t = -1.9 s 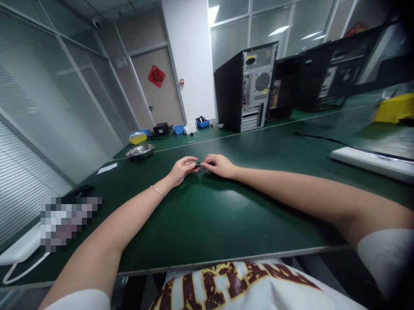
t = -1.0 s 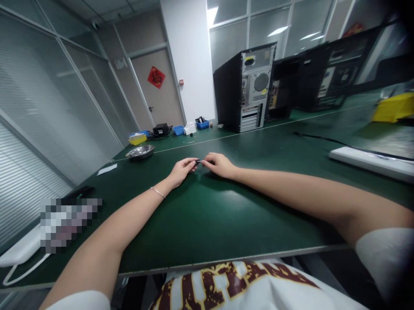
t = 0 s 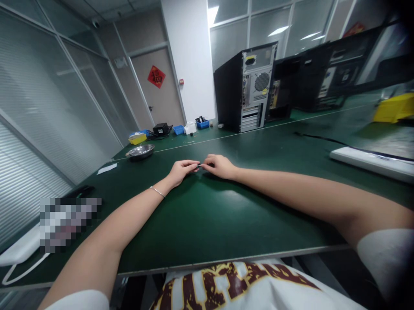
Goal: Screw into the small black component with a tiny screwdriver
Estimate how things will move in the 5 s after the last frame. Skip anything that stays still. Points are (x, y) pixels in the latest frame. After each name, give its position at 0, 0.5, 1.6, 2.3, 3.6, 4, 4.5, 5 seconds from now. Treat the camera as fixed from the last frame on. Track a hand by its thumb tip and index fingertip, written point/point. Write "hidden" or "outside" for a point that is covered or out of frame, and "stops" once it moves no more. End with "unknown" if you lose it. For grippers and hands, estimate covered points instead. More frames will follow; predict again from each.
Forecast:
left hand: (199, 166)/(199, 163) (198, 166)/(199, 163) (201, 167)/(199, 171) (204, 177)/(199, 169) (200, 176)/(198, 166) (201, 177)/(198, 167) (196, 168)/(196, 159) (196, 169)/(196, 162)
right hand: (202, 166)/(204, 170) (201, 166)/(203, 170) (202, 162)/(204, 166) (203, 167)/(203, 167) (201, 169)/(200, 166) (201, 171)/(199, 168) (202, 174)/(194, 162) (202, 169)/(195, 160)

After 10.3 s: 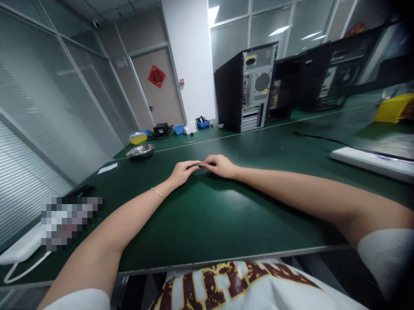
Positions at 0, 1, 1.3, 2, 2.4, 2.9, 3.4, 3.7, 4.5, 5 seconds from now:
left hand: (198, 167)/(202, 163) (198, 165)/(196, 162) (195, 164)/(198, 161) (198, 167)/(201, 166) (203, 173)/(201, 170) (195, 162)/(194, 157) (196, 167)/(196, 161) (198, 167)/(198, 161) (198, 167)/(200, 165) (201, 172)/(203, 170)

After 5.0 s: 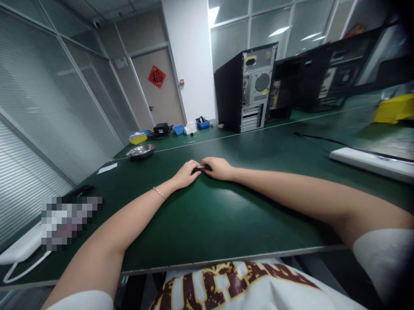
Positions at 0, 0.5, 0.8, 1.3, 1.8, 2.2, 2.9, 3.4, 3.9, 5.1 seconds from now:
tiny screwdriver: (204, 167) (204, 167) (204, 167) (204, 167) (204, 167) (204, 167) (204, 167) (204, 167) (205, 167) (209, 160)
small black component: (196, 170) (196, 170) (196, 170) (196, 170) (196, 170) (196, 170) (196, 170) (196, 170) (190, 163) (196, 162)
left hand: (200, 172)/(203, 170) (200, 172)/(203, 170) (200, 172)/(203, 170) (200, 172)/(203, 170) (201, 172)/(203, 170) (200, 172)/(203, 170) (200, 172)/(203, 170) (201, 172)/(203, 170) (193, 167)/(194, 158) (199, 166)/(198, 159)
right hand: (204, 170)/(202, 169) (204, 170)/(202, 169) (203, 170)/(202, 169) (203, 170)/(202, 169) (204, 170)/(203, 169) (204, 170)/(202, 169) (204, 170)/(202, 169) (204, 170)/(203, 169) (206, 171)/(203, 169) (201, 163)/(202, 159)

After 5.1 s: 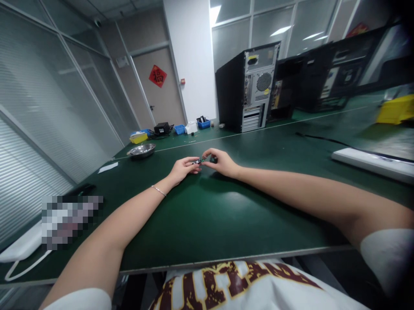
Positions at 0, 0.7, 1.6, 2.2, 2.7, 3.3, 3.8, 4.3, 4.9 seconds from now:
right hand: (202, 163)/(203, 159) (203, 165)/(200, 161) (203, 167)/(199, 163) (202, 167)/(196, 162) (203, 161)/(203, 159) (203, 161)/(203, 165) stops

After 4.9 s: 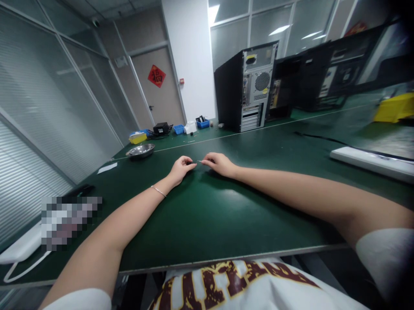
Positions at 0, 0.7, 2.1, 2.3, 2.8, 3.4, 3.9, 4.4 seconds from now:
small black component: (191, 163) (196, 162) (195, 169) (195, 169) (195, 171) (197, 165) stops
left hand: (197, 165)/(192, 162) (199, 166)/(200, 160) (203, 168)/(203, 173) (203, 168)/(205, 172) (208, 175)/(199, 171) (201, 172)/(197, 162) (203, 174)/(200, 163) (205, 176)/(200, 164)
right hand: (201, 162)/(203, 165) (203, 163)/(204, 166) (203, 162)/(203, 166) (203, 162)/(203, 166) (207, 162)/(206, 163) (206, 170)/(207, 166) (201, 168)/(199, 160) (200, 169)/(198, 162)

